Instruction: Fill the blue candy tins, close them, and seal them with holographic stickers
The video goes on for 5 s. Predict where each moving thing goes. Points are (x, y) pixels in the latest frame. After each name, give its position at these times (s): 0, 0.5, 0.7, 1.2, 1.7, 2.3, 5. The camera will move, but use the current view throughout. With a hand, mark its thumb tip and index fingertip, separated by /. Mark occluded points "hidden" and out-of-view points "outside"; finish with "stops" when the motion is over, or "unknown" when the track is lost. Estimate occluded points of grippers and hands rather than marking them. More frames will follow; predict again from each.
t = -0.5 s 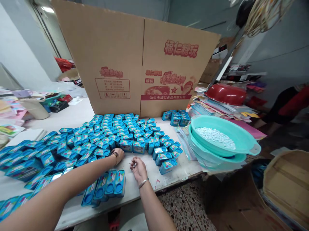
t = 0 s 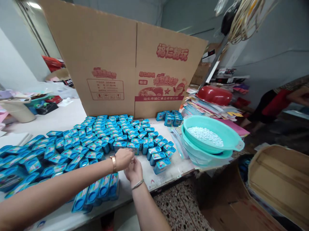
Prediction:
bunch of blue candy tins: (148, 145) (148, 145) (148, 145) (148, 147) (148, 148) (143, 169) (145, 170)
left hand: (131, 160)/(129, 161) (132, 152)/(135, 143) (135, 152)/(142, 141) (142, 147)/(155, 141) (145, 146)/(156, 146) (140, 166)/(148, 166) (174, 148)/(172, 155)

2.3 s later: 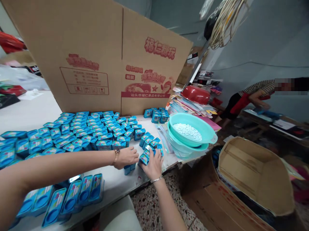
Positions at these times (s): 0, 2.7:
left hand: (126, 165)/(135, 164) (160, 145)/(158, 151)
right hand: (142, 163)/(150, 149) (148, 171)/(158, 165)

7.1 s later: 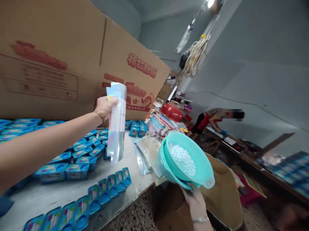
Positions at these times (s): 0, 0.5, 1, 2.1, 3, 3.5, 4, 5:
stacked teal basins with white candies: (183, 162) (176, 158) (164, 153) stops
holographic sticker sheet: (116, 122) (6, 174) outside outside outside hidden hidden hidden
left hand: (119, 101)/(118, 100) outside unknown

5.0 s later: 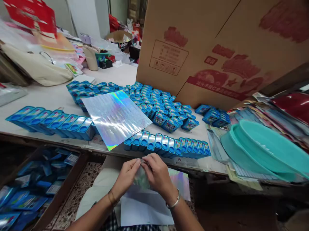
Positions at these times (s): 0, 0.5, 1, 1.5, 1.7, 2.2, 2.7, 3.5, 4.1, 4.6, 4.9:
holographic sticker sheet: (152, 196) (150, 186) (149, 185) (153, 183) (152, 183) (159, 184) (158, 175) (154, 179) (160, 183) (157, 176) (157, 175)
holographic sticker strip: hidden hidden hidden hidden (152, 165) (151, 156) (151, 149) (152, 140) stops
left hand: (142, 160)/(143, 169) (147, 157)/(146, 167) (147, 154)/(143, 164) (148, 155)/(148, 158) (146, 159)/(149, 158) (154, 157)/(152, 166) (153, 151)/(152, 161) (151, 154)/(151, 156) (152, 159)/(146, 169) (148, 154)/(141, 165) (149, 153)/(143, 164)
right hand: (145, 165)/(142, 161) (150, 166)/(147, 157) (151, 164)/(147, 159) (155, 161)/(153, 163) (157, 153)/(157, 157) (155, 143)/(155, 145) (154, 139)/(152, 141) (157, 139)/(154, 134) (156, 171)/(152, 162) (153, 166)/(149, 163) (155, 167)/(149, 157)

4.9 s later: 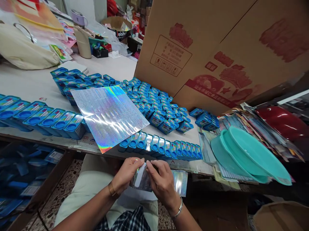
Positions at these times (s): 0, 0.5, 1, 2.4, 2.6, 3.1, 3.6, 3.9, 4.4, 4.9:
holographic sticker sheet: (154, 182) (158, 183) (157, 187) (154, 190) (148, 197) (135, 181) (145, 184) (145, 185) (139, 182) (139, 174)
holographic sticker strip: hidden hidden (150, 158) (141, 135) (141, 138) (140, 144) stops
holographic sticker strip: hidden hidden hidden hidden hidden hidden hidden (131, 164) (134, 149) (133, 146)
left hand: (146, 158)/(138, 169) (151, 158)/(144, 169) (137, 159)/(144, 160) (135, 152)/(139, 162) (125, 158)/(129, 163) (124, 164)/(129, 160) (133, 162)/(136, 172) (129, 159)/(134, 172) (120, 158)/(130, 166) (131, 152)/(133, 159)
right hand: (151, 172)/(146, 162) (156, 171)/(151, 167) (157, 155)/(155, 159) (144, 133)/(141, 131) (132, 136)/(130, 136) (130, 167)/(126, 158) (138, 170)/(132, 164) (137, 169)/(132, 168) (138, 139)/(138, 142) (135, 138)/(135, 140)

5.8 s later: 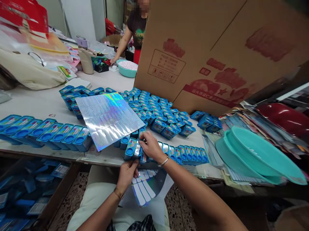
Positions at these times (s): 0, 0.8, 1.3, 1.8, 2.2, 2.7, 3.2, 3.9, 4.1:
holographic sticker sheet: (147, 187) (147, 208) (156, 201) (164, 195) (183, 203) (167, 194) (153, 194) (150, 197) (147, 197)
left hand: (139, 160)/(139, 168) (141, 214)/(141, 183) unknown
right hand: (140, 142)/(140, 140) (146, 215)/(149, 186) unknown

